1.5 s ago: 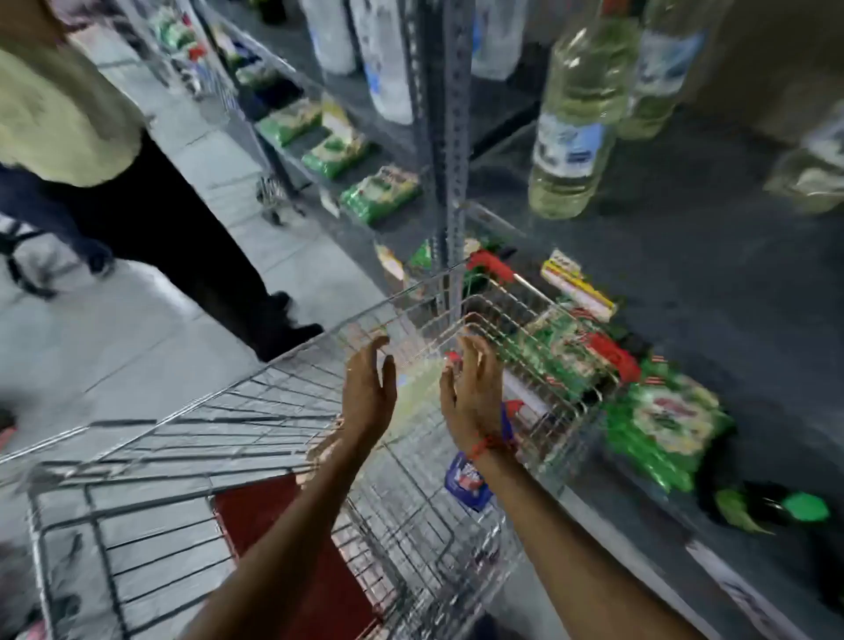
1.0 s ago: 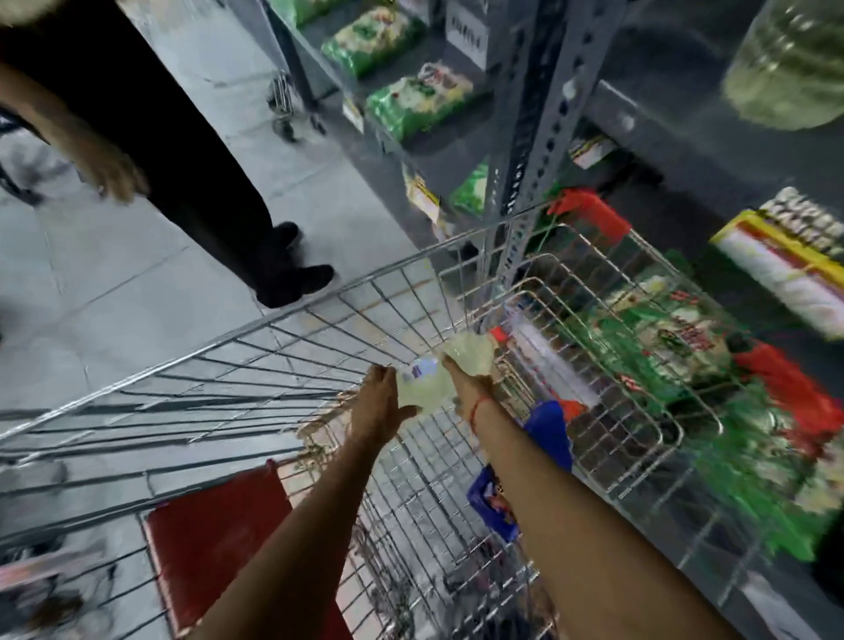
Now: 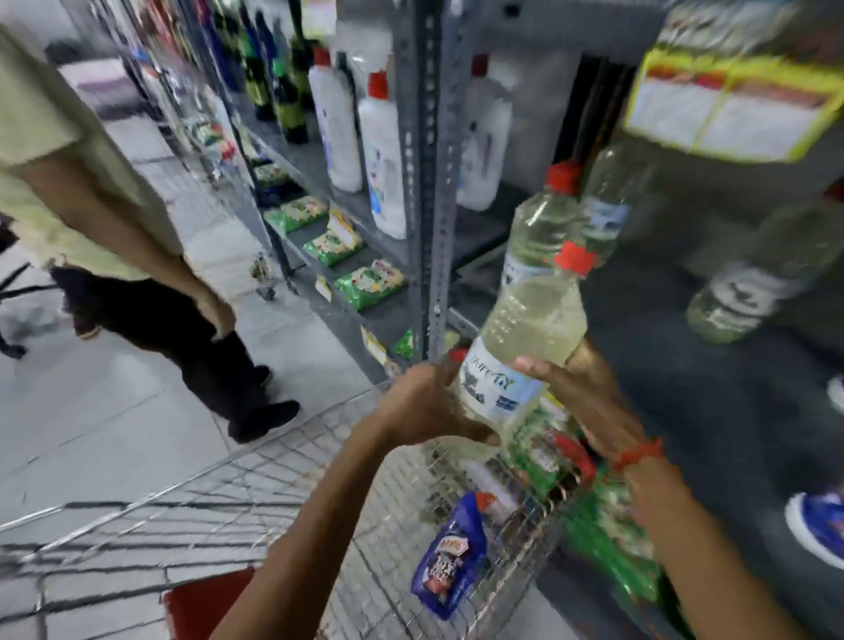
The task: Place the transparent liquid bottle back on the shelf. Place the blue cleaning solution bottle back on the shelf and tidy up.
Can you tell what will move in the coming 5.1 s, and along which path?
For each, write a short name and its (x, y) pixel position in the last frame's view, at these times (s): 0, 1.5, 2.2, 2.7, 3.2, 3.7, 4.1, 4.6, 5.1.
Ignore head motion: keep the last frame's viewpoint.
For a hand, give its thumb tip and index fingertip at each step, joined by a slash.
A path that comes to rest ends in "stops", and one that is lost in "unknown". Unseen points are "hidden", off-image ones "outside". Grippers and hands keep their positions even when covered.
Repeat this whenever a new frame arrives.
clear bottle of pale yellow liquid with red cap: (520, 350) (693, 344) stops
blue Harpic cleaner bottle: (452, 556) (452, 556) (458, 542) (438, 507) (525, 377) hidden outside outside outside
left hand: (493, 440)/(477, 376) (562, 404)/(528, 366) (463, 602)/(426, 550) (443, 572)/(409, 533) (556, 479)/(467, 400) outside outside outside outside
right hand: (506, 367)/(523, 319) (660, 401)/(689, 366) (461, 521)/(459, 524) (437, 493)/(452, 489) (533, 383)/(549, 358) unknown

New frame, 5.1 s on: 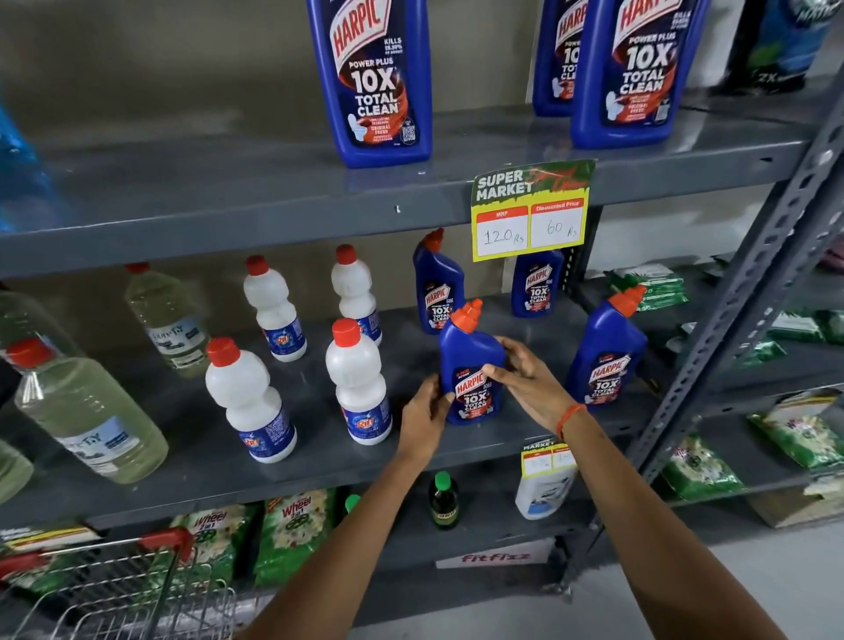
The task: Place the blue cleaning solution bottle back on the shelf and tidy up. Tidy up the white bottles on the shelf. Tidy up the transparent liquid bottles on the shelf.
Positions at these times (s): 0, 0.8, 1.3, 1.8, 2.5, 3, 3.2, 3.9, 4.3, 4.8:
white bottle with red cap and blue label: (249, 401) (249, 401) (249, 401) (249, 401) (249, 401) (259, 399) (266, 396) (263, 395) (266, 395) (254, 397)
left hand: (451, 395)/(444, 379) (451, 398)/(445, 381) (475, 433)/(457, 404) (481, 428)/(460, 408) (436, 439)/(415, 395) (294, 454)/(243, 422) (293, 449)/(258, 429) (288, 451)/(254, 423) (288, 450)/(256, 425) (37, 467)/outside
right hand: (483, 370)/(486, 342) (485, 376)/(488, 347) (569, 401)/(628, 390) (563, 400)/(623, 380) (489, 408)/(526, 381) (340, 438)/(381, 404) (346, 438)/(382, 411) (341, 432)/(382, 401) (338, 433)/(386, 400) (83, 458)/(146, 401)

